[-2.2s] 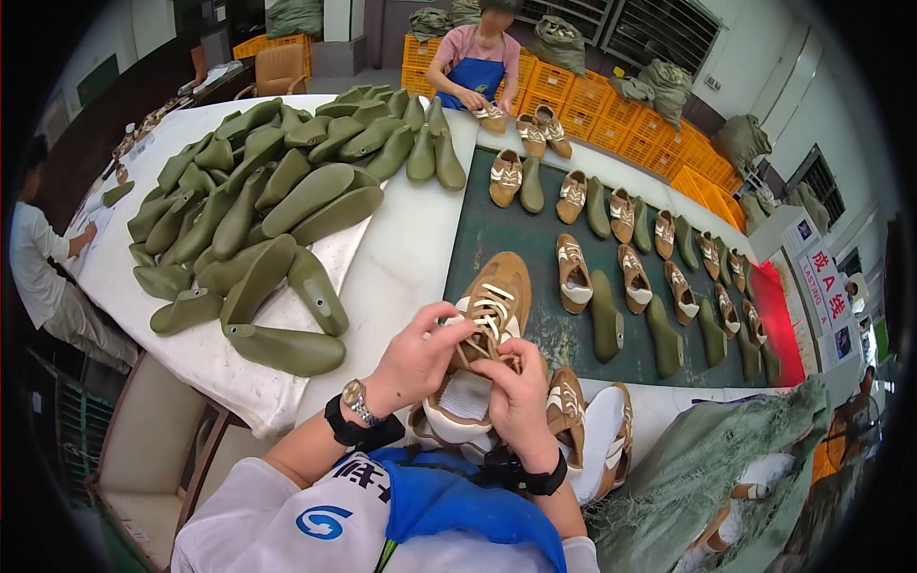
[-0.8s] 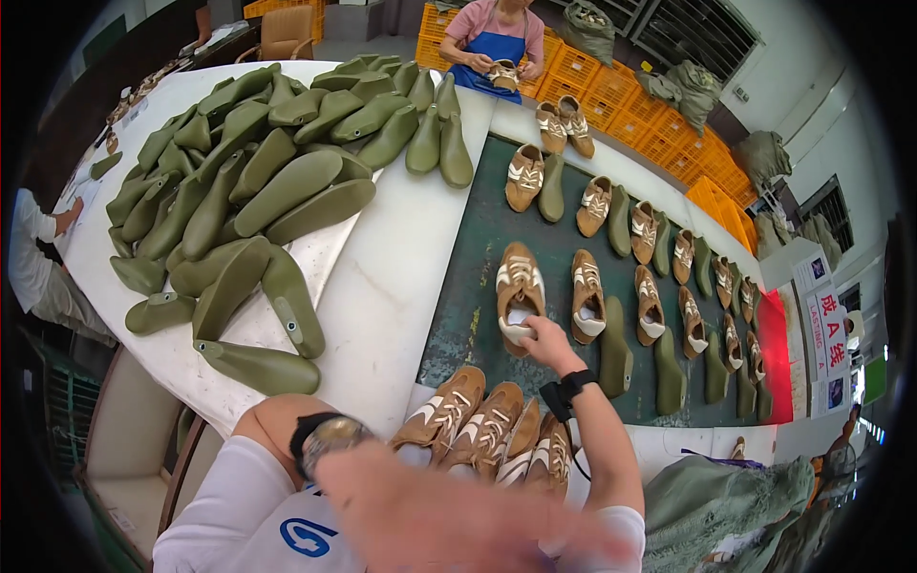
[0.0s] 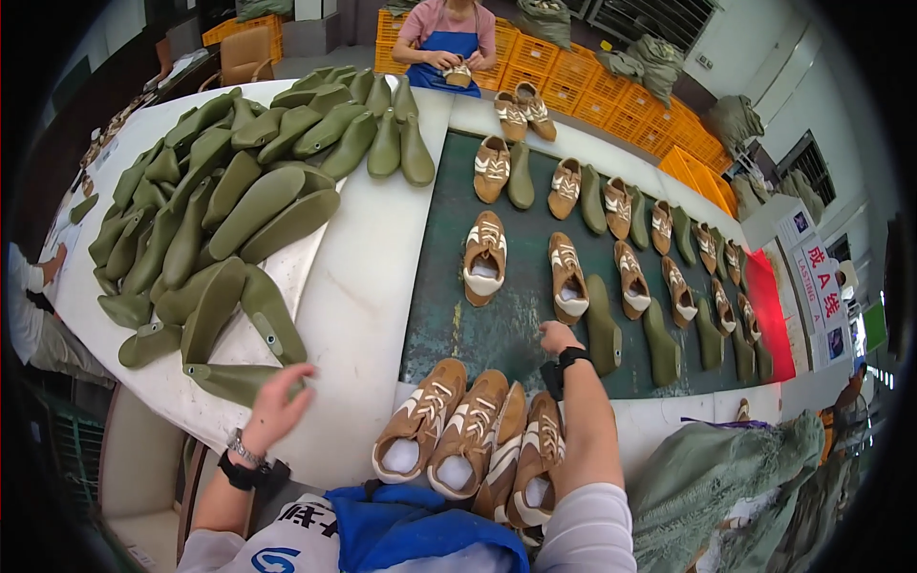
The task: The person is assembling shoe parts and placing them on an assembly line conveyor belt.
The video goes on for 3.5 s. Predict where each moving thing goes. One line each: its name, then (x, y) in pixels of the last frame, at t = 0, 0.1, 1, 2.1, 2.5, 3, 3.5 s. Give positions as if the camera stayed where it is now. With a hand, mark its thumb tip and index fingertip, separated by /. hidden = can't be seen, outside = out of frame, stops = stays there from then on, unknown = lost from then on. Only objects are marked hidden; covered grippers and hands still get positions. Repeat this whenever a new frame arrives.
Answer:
green plastic shoe last: (241, 382) (241, 382) (263, 417) (443, 283) (448, 291) (480, 426) hidden
green plastic shoe last: (272, 315) (272, 315) (259, 303) (537, 331) (544, 323) stops
green woven sack of shoe uppers: (724, 487) (724, 487) (724, 487) (724, 487) (724, 487) (675, 572) (676, 551)
left hand: (312, 404)/(310, 370) (264, 407)/(254, 366) (255, 463)/(240, 431) (439, 310)/(429, 307) (434, 316)/(433, 295) outside (701, 444)/(697, 438)
right hand: (545, 342)/(537, 328) (548, 351)/(538, 340) (276, 342)/(274, 302) (540, 367)/(558, 347) (576, 418)/(598, 392) outside outside

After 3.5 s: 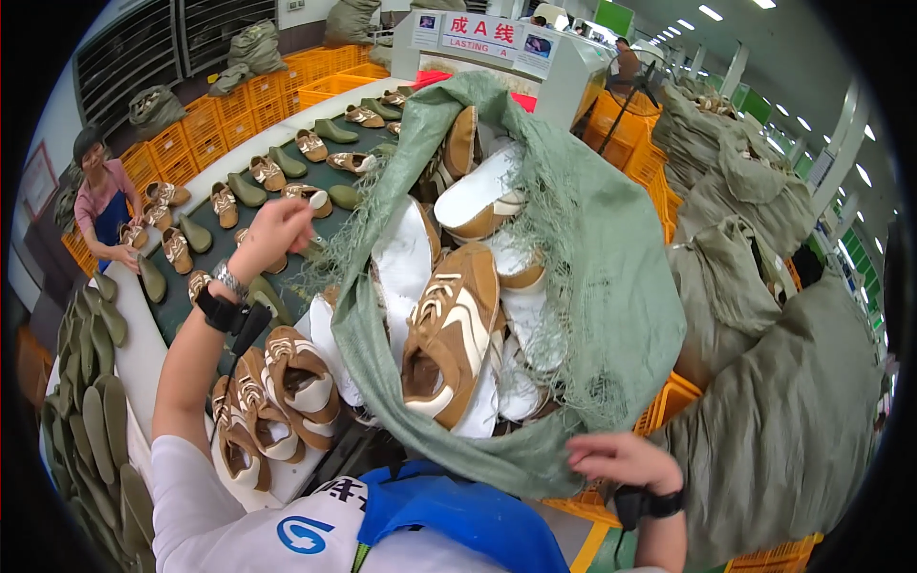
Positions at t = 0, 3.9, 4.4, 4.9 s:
green woven sack of shoe uppers: (502, 286) (541, 257) (534, 270) (526, 302)
right hand: (578, 458)/(564, 440) (607, 189)/(617, 205) (674, 253)/(657, 254) (682, 382)/(681, 377)

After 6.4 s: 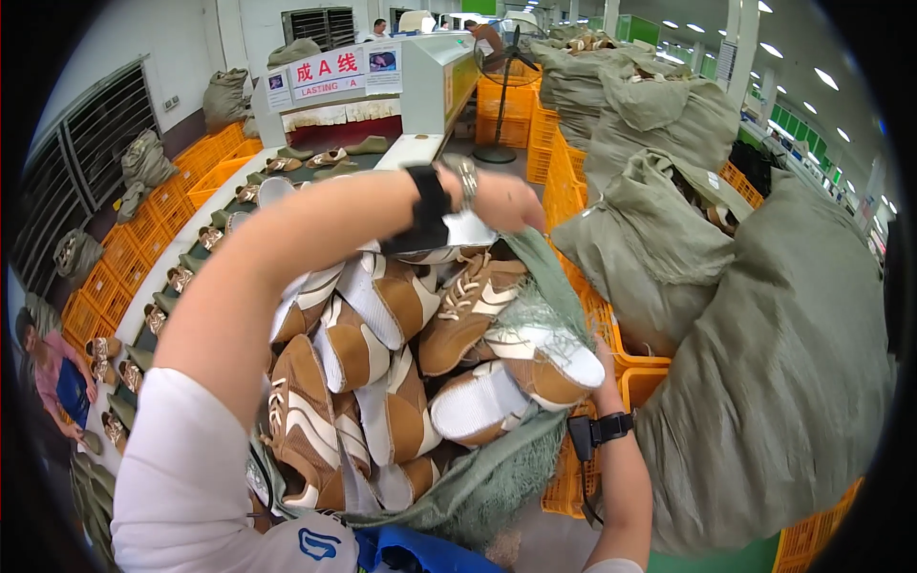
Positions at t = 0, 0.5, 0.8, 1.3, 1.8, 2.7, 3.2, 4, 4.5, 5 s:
green woven sack of shoe uppers: (423, 358) (408, 340) (409, 340) (409, 352) (389, 356) (368, 386) (387, 360) (362, 370) (355, 381) (355, 381)
left hand: (522, 232)/(540, 229) (488, 242)/(487, 237) (502, 232)/(492, 243) (496, 224)/(493, 216) (277, 232)/(301, 200) (259, 447)/(249, 442) (303, 478)/(312, 471) (225, 351)/(231, 344) (273, 459)/(256, 425) (239, 490)/(215, 454)
right hand: (577, 339)/(571, 332) (551, 307)/(551, 287) (542, 289)/(538, 277) (540, 304)/(533, 302) (549, 385)/(551, 365) (528, 459)/(522, 449) (537, 467)/(539, 459) (449, 501)/(444, 483) (265, 415)/(256, 376) (250, 354)/(251, 306)

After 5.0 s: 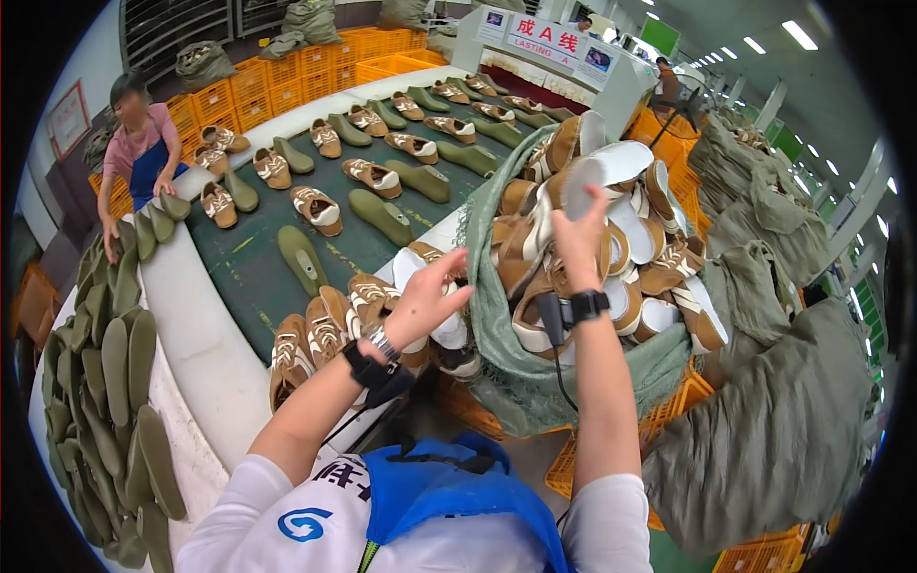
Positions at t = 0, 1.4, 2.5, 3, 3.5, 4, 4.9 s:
brown sneaker upper with white stripes: (552, 218) (494, 252) (364, 267) (442, 237) (657, 297) (696, 265) (87, 274)
brown sneaker upper with white stripes: (699, 314) (699, 314) (699, 314) (687, 314) (678, 328) (666, 314) (102, 220)
left hand: (479, 299)/(473, 259) (465, 292)/(441, 279) (279, 343)/(273, 342) (330, 299)/(322, 298) (513, 343)/(521, 309) (535, 429)/(587, 363) (142, 272)/(127, 265)
right hand: (561, 209)/(592, 183) (604, 272)/(630, 260) (641, 206)/(655, 211) (709, 341)/(694, 345) (619, 367)/(645, 338) (552, 431)/(554, 425) (402, 350)/(400, 342)

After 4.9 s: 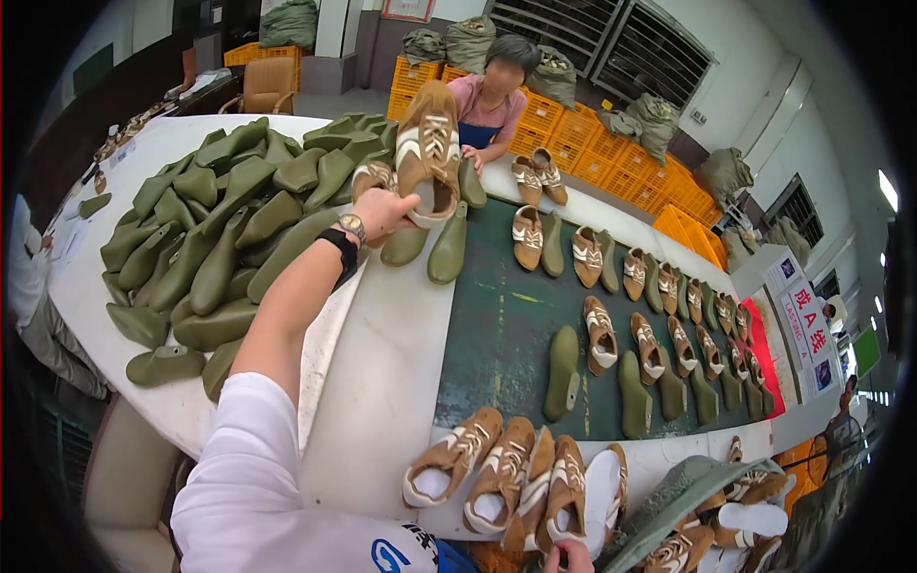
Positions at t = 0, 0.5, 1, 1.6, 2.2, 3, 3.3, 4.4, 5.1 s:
green plastic shoe last: (562, 372) (562, 372) (562, 372) (562, 372) (562, 372) (562, 372) (572, 369) (650, 453) (650, 453)
brown sneaker upper with white stripes: (372, 186) (360, 200) (429, 273) (429, 273) (429, 273) (429, 273) hidden hidden hidden
brown sneaker upper with white stripes: (428, 150) (381, 206) (423, 250) (423, 250) (423, 250) (423, 250) hidden hidden hidden
brown sneaker upper with white stripes: (565, 494) (565, 494) (565, 490) (571, 475) (541, 431) (543, 309) (562, 320) stops
brown sneaker upper with white stripes: hidden hidden hidden hidden hidden hidden hidden outside (635, 521)
left hand: (412, 227)/(405, 206) (373, 238)/(388, 212) (445, 489)/(464, 459) (551, 476)/(562, 456) (514, 434)/(522, 421) (447, 438)/(447, 426) (448, 454)/(449, 439) (574, 559)/(599, 550) (655, 506)/(658, 514)
right hand: (557, 550)/(561, 544) (515, 514)/(519, 506) (563, 536)/(582, 524) (549, 534)/(555, 533) (582, 473)/(596, 460) (549, 354)/(562, 330) (564, 393)/(577, 376) outside outside

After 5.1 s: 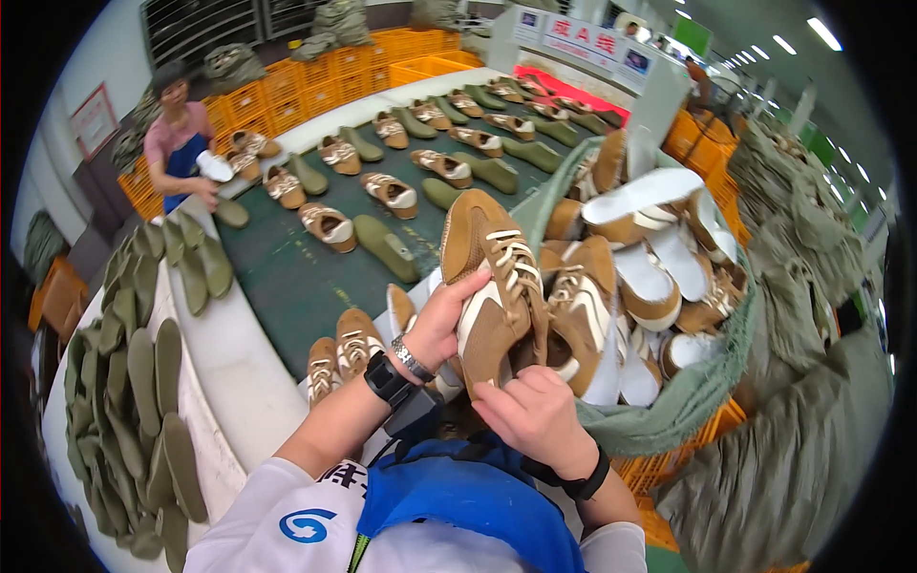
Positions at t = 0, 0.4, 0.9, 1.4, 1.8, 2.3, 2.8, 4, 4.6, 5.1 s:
brown sneaker upper with white stripes: (494, 294) (418, 295) (376, 306) (400, 305) (395, 315) (384, 321) (370, 322) (170, 320) (166, 295) (166, 295)
brown sneaker upper with white stripes: (608, 358) (608, 358) (608, 358) (608, 358) (608, 358) (620, 335) (624, 358) (151, 288) (162, 261) (162, 261)
brown sneaker upper with white stripes: (324, 372) (324, 372) (324, 372) (324, 372) (324, 372) (324, 372) (324, 372) (324, 372) (324, 372) (327, 401)
left hand: (478, 265)/(503, 268) (379, 298)/(430, 295) (330, 305)/(379, 300) (352, 299)/(400, 301) (350, 309)/(397, 309) (335, 319)/(385, 317) (324, 321)/(375, 315) (146, 300)/(143, 308) (250, 400)/(246, 387) (312, 399)/(311, 393)
right hand: (487, 404)/(485, 393) (447, 400)/(442, 374) (700, 317)/(687, 303) (655, 344)/(662, 327) (621, 289)/(621, 286) (626, 284)/(636, 271) (672, 328)/(672, 314) (277, 364)/(253, 344) (379, 369)/(369, 355) (339, 393)/(325, 377)

